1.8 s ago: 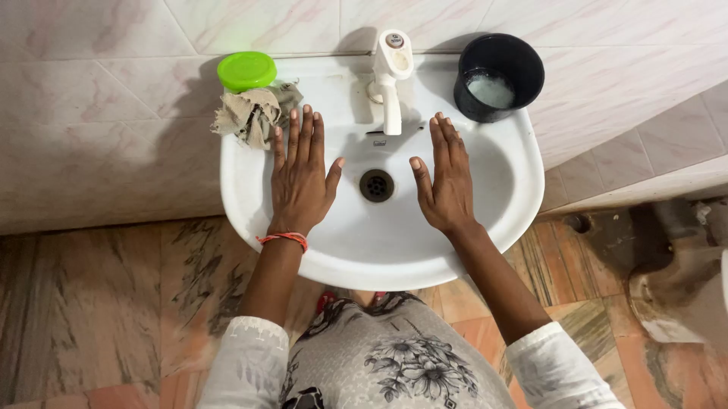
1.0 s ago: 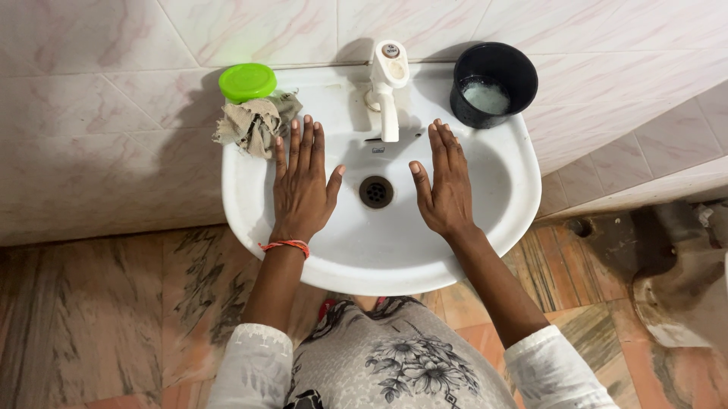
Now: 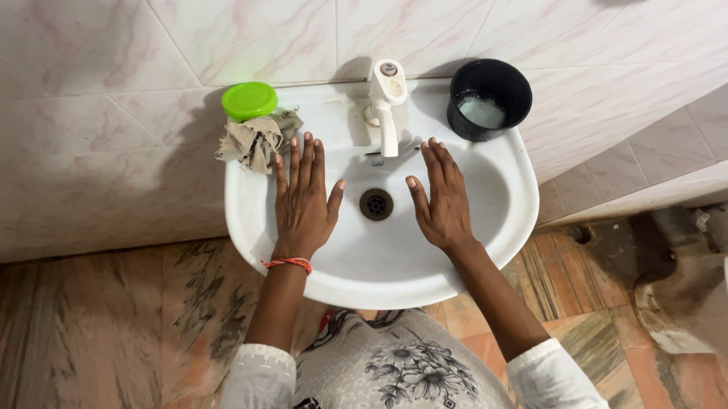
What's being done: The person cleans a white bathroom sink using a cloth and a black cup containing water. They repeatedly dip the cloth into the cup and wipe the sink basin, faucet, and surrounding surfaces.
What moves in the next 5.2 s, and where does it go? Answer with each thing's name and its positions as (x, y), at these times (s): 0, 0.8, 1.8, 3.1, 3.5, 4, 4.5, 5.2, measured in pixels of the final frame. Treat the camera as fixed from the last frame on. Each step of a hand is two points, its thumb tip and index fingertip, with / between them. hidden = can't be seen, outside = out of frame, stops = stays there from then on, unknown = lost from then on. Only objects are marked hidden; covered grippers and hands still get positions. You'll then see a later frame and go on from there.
frayed beige cloth: (250, 142) (250, 142) (250, 142) (250, 142) (238, 152) (249, 135) (335, 78) (348, 123)
left hand: (342, 181)/(315, 141) (343, 181)/(316, 140) (350, 193)/(328, 151) (346, 209)/(335, 170) (347, 209)/(333, 181) (345, 209)/(327, 167) (330, 173)/(306, 151) (319, 122)/(331, 129)
right hand: (411, 178)/(427, 144) (405, 182)/(423, 147) (406, 177)/(415, 143) (284, 163)/(276, 121) (255, 156)/(262, 123) (270, 106)/(265, 105) (355, 23)/(346, 26) (388, 99)/(371, 69)

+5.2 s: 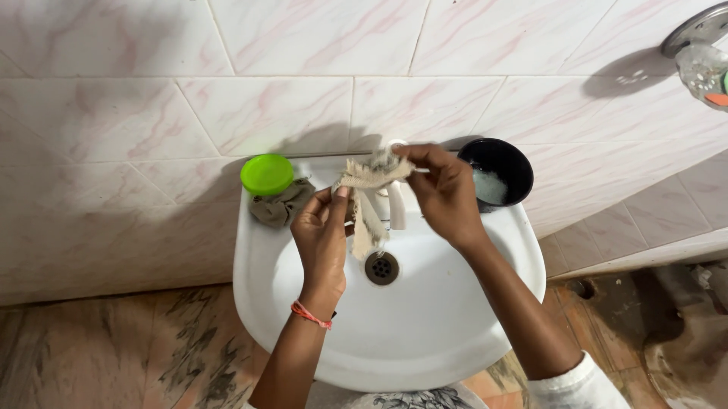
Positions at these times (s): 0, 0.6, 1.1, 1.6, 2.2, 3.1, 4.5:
frayed beige cloth: (369, 193) (373, 174) (372, 172) (372, 173) (434, 155) (496, 172) (491, 186)
green lidded container: (267, 175) (267, 175) (244, 167) hidden hidden hidden hidden
left hand: (342, 190)/(351, 195) (326, 181)/(318, 170) (267, 182)/(269, 165) (263, 174)/(246, 174) (337, 152)/(325, 147) (489, 191)/(486, 150) (498, 166)/(489, 161)
right hand: (405, 174)/(392, 149) (374, 187)/(389, 168) (379, 184)/(392, 163) (380, 185)/(394, 165) (432, 163)/(457, 136) (501, 175)/(501, 170) (500, 182)/(496, 178)

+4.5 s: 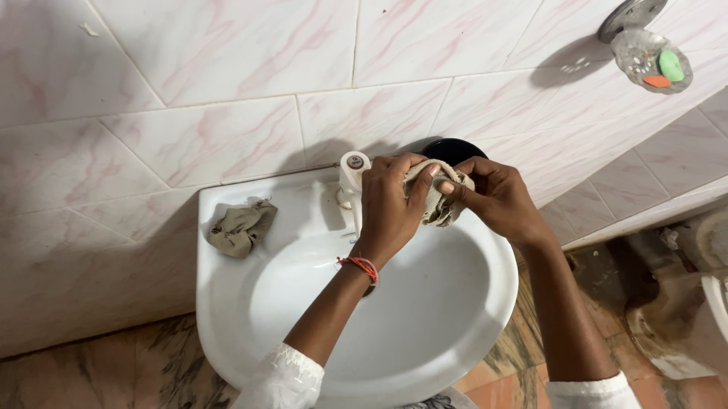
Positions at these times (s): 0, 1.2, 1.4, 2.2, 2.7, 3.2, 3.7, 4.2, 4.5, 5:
frayed beige cloth: (438, 189) (461, 140) (446, 159) (445, 166) (442, 174) (476, 161) (412, 281) (400, 293) (351, 326) (365, 323)
left hand: (438, 170)/(431, 166) (420, 159)/(419, 147) (379, 159)/(376, 151) (364, 178)/(361, 177) (364, 180)/(363, 176) (360, 183)/(363, 174) (362, 190)/(369, 169) (367, 203)/(361, 161) (345, 221)/(332, 178) (334, 232)/(310, 192)
right hand: (445, 185)/(442, 180) (460, 158)/(475, 139) (456, 173)/(463, 150) (456, 171)/(451, 153) (456, 176)/(453, 162) (505, 158)/(489, 142) (425, 274)/(411, 267) (408, 310)/(395, 300) (369, 343)/(355, 342) (376, 335)/(376, 336)

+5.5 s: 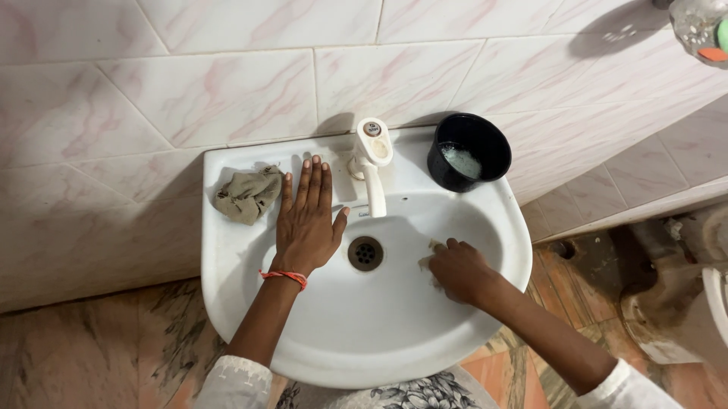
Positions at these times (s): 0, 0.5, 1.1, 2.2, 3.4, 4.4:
frayed beige cloth: (432, 264) (393, 299) (400, 277) (291, 329) (284, 309) (301, 330)
left hand: (347, 208)/(324, 165) (353, 183)/(335, 147) (284, 173)/(287, 174) (230, 189)/(188, 150) (277, 213)/(257, 172) (264, 213)/(224, 175)
right hand: (438, 287)/(428, 273) (399, 314)/(392, 303) (413, 302)/(404, 296) (313, 344)/(297, 338) (298, 325)/(282, 314) (308, 346)/(296, 333)

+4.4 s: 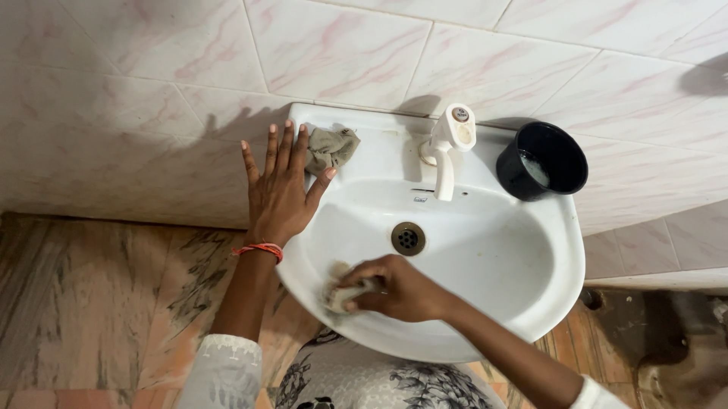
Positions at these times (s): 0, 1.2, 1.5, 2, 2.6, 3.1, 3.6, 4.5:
frayed beige cloth: (344, 290) (316, 296) (357, 309) (313, 286) (307, 281) (307, 287) (335, 292) (337, 263)
right hand: (348, 307)/(337, 292) (323, 310)/(308, 302) (363, 330)/(346, 329) (324, 299)/(306, 294) (320, 292)/(300, 285) (319, 295)/(298, 287) (337, 300)/(325, 288) (338, 275)/(336, 261)

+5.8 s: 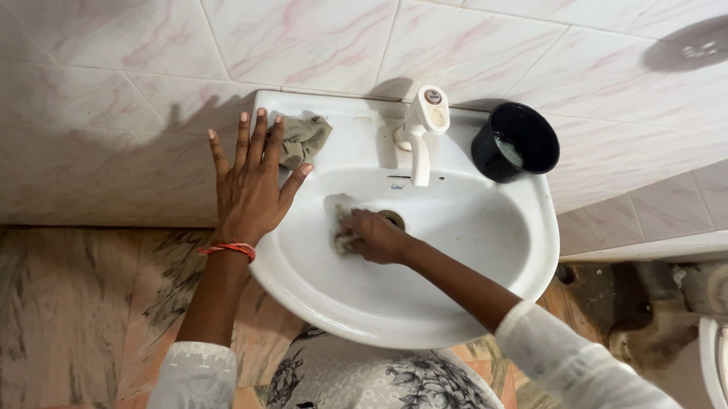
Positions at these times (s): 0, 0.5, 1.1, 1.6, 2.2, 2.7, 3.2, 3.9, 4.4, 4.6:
frayed beige cloth: (344, 229) (449, 228) (504, 138) (548, 117) (356, 242) (345, 238) (341, 262) (366, 237) (372, 251) (335, 250)
right hand: (350, 247)/(343, 236) (450, 247)/(449, 223) (501, 148)/(501, 132) (567, 111)/(567, 105) (360, 252)/(356, 235) (349, 246)/(350, 237) (354, 280)/(348, 273) (368, 247)/(368, 234) (377, 262)/(370, 257) (337, 262)/(327, 246)

